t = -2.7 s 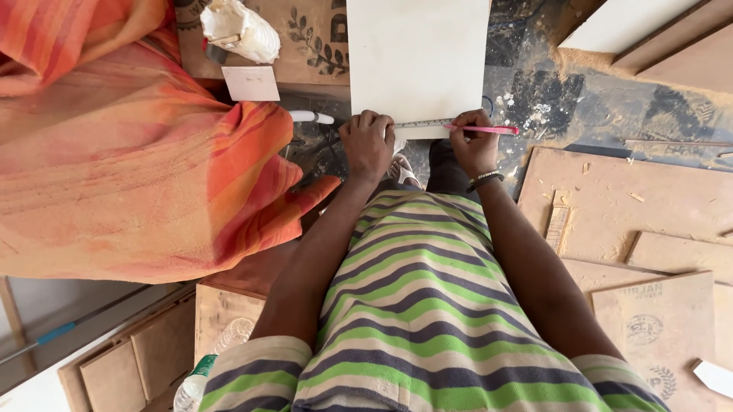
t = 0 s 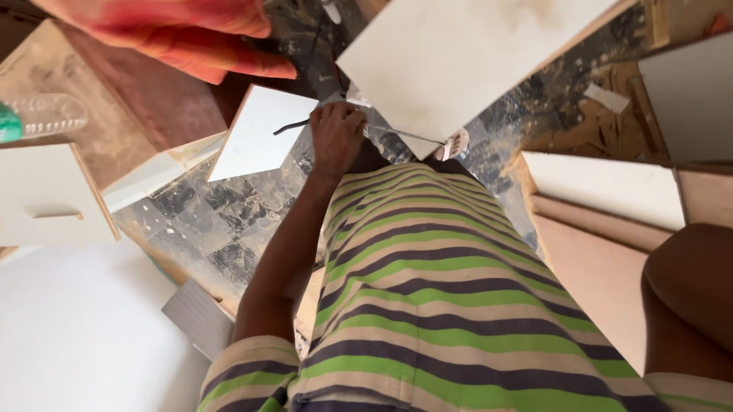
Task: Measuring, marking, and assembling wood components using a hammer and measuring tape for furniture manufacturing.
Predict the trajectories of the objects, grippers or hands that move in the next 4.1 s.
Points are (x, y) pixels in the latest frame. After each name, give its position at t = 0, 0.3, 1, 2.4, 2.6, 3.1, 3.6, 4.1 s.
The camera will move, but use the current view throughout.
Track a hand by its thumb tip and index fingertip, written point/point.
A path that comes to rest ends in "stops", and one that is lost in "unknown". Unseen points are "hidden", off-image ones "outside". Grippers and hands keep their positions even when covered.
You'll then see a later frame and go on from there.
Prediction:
white laminated board: (464, 57) (464, 57) (464, 57) (420, 30) (419, 29) (425, 36) (343, 75) (343, 75)
white tape measure: (344, 118) (343, 98) (346, 7) outside stops
white-faced wooden strip: hidden hidden hidden hidden hidden hidden (400, 92) (389, 103)
left hand: (362, 122)/(362, 119) (357, 105)/(360, 110) outside (378, 130)/(378, 132) (379, 130)/(378, 137) (370, 138)/(366, 144) (374, 137)/(338, 130) (376, 124)/(366, 120)
right hand: (644, 94)/(670, 58) (521, 99)/(534, 68) (472, 107)/(477, 93) outside outside (380, 4)/(379, 5) (422, 70)/(417, 74) (418, 86)/(408, 80)

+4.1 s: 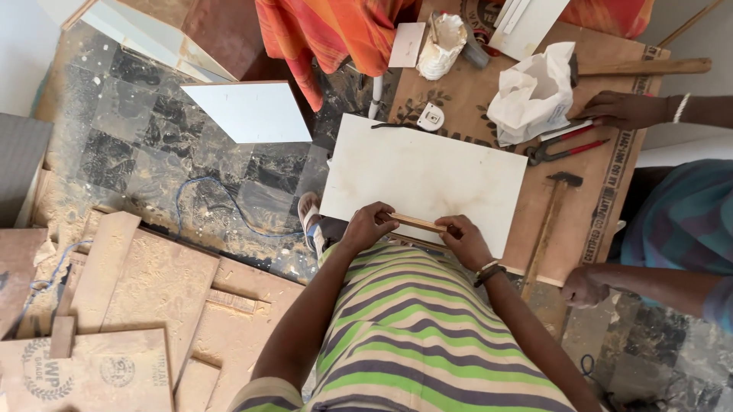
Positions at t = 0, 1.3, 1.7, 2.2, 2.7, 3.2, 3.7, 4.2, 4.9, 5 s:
white laminated board: (424, 183) (480, 199) (482, 200) (482, 200) (482, 200) (482, 200) (482, 200) (468, 192) (479, 195) (473, 196)
white-faced wooden strip: (416, 222) (427, 211) (404, 190) (407, 198) (412, 201) (411, 199) (416, 200) (509, 192) (626, 185) (626, 185)
left hand: (397, 225)/(391, 213) (396, 242)/(379, 205) (382, 214)/(384, 186) (383, 208)/(378, 203) (384, 209)/(384, 205) (378, 215)/(386, 200) (365, 215)/(371, 202) (379, 232)/(368, 205) (398, 239)/(376, 212) (398, 244)/(373, 220)
right hand: (440, 234)/(437, 224) (456, 224)/(452, 221) (432, 212)/(431, 209) (436, 212)/(438, 211) (438, 212)/(441, 210) (440, 222)/(441, 213) (445, 224)/(447, 215) (494, 225)/(502, 220) (574, 172)/(574, 168) (569, 153)/(565, 151)

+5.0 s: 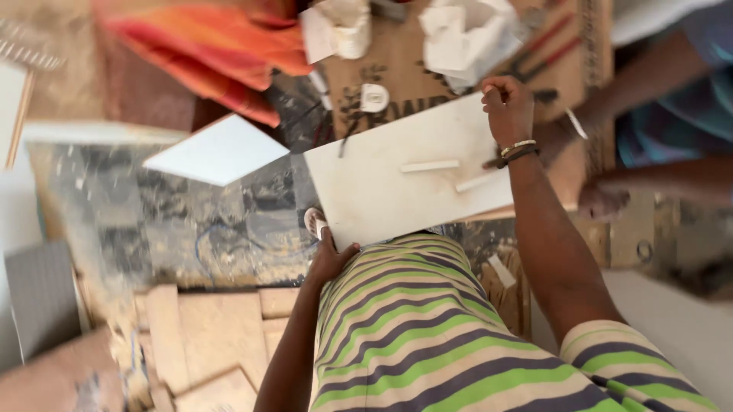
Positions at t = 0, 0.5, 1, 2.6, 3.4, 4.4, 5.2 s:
white laminated board: (410, 169) (424, 171) (451, 162) stops
white tape measure: (373, 97) (376, 102) (379, 242) (393, 141) (389, 138) (397, 142) (418, 148)
pink pencil: hidden hidden hidden hidden (412, 210) (399, 267) (446, 257)
left hand: (357, 244)/(332, 227) (353, 245)/(335, 225) (378, 266)/(394, 217) (391, 156)/(394, 150) (384, 152)/(389, 146) (394, 155)/(397, 150) (414, 160)/(418, 157)
right hand: (484, 89)/(480, 88) (373, 115)/(380, 85) (382, 239)/(381, 243) (493, 270)/(500, 276) (408, 189)/(410, 189) (390, 244)/(393, 245) (432, 238)/(435, 237)

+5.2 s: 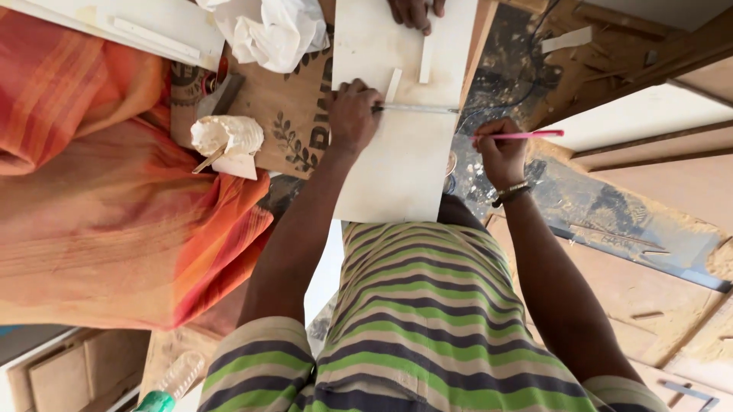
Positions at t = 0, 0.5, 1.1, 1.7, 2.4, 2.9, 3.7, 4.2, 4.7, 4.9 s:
white tape measure: (361, 105) (359, 97) (365, 69) (359, 69) (339, 34) (347, 42) stops
pink pencil: (519, 135) (477, 108) (483, 81) (463, 103) (447, 81) (424, 99) (444, 78) (446, 73) stops
left hand: (378, 111)/(378, 105) (377, 97)/(375, 93) (379, 71)/(380, 67) (377, 64)/(378, 59) (351, 31)/(351, 25) (368, 38)/(362, 34) (372, 41)/(364, 36) stops
right hand: (484, 137)/(484, 134) (444, 111)/(445, 106) (452, 81)/(445, 85) (441, 84)/(435, 84) (439, 55)/(435, 40) (429, 56)/(438, 47) (431, 54)/(427, 57) stops

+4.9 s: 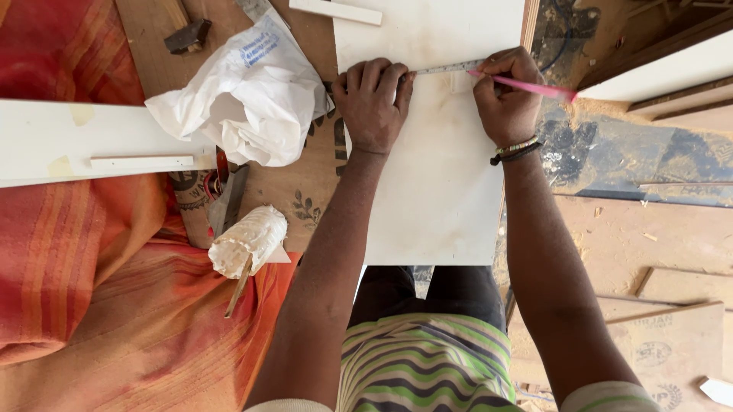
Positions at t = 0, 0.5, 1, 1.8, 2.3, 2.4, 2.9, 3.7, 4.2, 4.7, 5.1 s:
white laminated board: (429, 120) (429, 120) (429, 120) (466, 130) (495, 90) stops
white tape measure: (380, 77) (376, 73) (379, 180) (359, 200) stops
pink pencil: (523, 85) (522, 199) hidden hidden hidden hidden hidden hidden hidden hidden hidden
white-faced wooden strip: (336, 10) (336, 10) (336, 10) (336, 10) (473, 55) (510, 163) (519, 213) (501, 207) (504, 196) (505, 187) (504, 181)
left hand: (414, 73)/(401, 71) (405, 74)/(395, 72) (381, 202)/(358, 179) (426, 272)/(379, 260) (479, 318)/(462, 313) (497, 317)/(480, 311) (502, 305)/(485, 290) (490, 290)/(485, 281) (492, 284)/(488, 279) stops
right hand: (491, 75)/(493, 73) (483, 194)/(496, 176) (487, 319)/(503, 289) (525, 96)/(522, 72) (509, 95)/(495, 80) (531, 170)/(514, 162) (536, 241)/(518, 238) (521, 243)/(503, 239) (522, 241)/(508, 236) stops

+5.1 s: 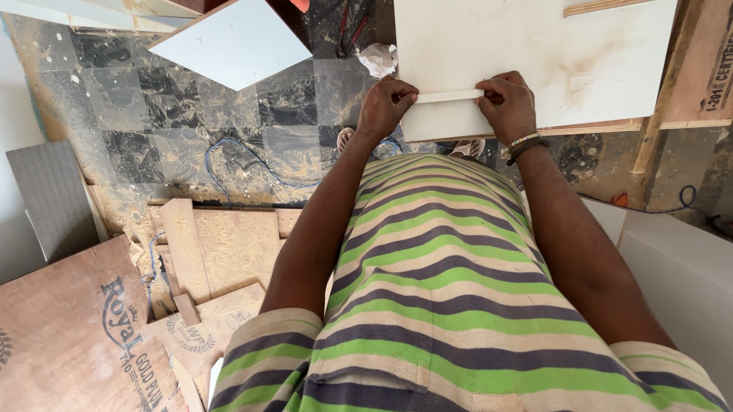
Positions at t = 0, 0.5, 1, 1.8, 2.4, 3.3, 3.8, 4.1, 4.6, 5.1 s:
white-faced wooden strip: (449, 96) (448, 94) (451, 94) (454, 93) (442, 98) (457, 48) stops
left hand: (415, 96)/(412, 94) (415, 95)/(413, 93) (416, 95)/(414, 93) (418, 96)/(415, 94) (415, 95)/(413, 93) (369, 102)/(367, 100) (329, 187)/(331, 187) (326, 206)/(325, 211) (309, 109)/(305, 109) (346, 155)/(340, 152)
right hand: (477, 100)/(479, 88) (477, 99)/(478, 88) (479, 98)/(480, 86) (480, 98)/(481, 87) (475, 100)/(477, 87) (534, 29)/(537, 16) unknown

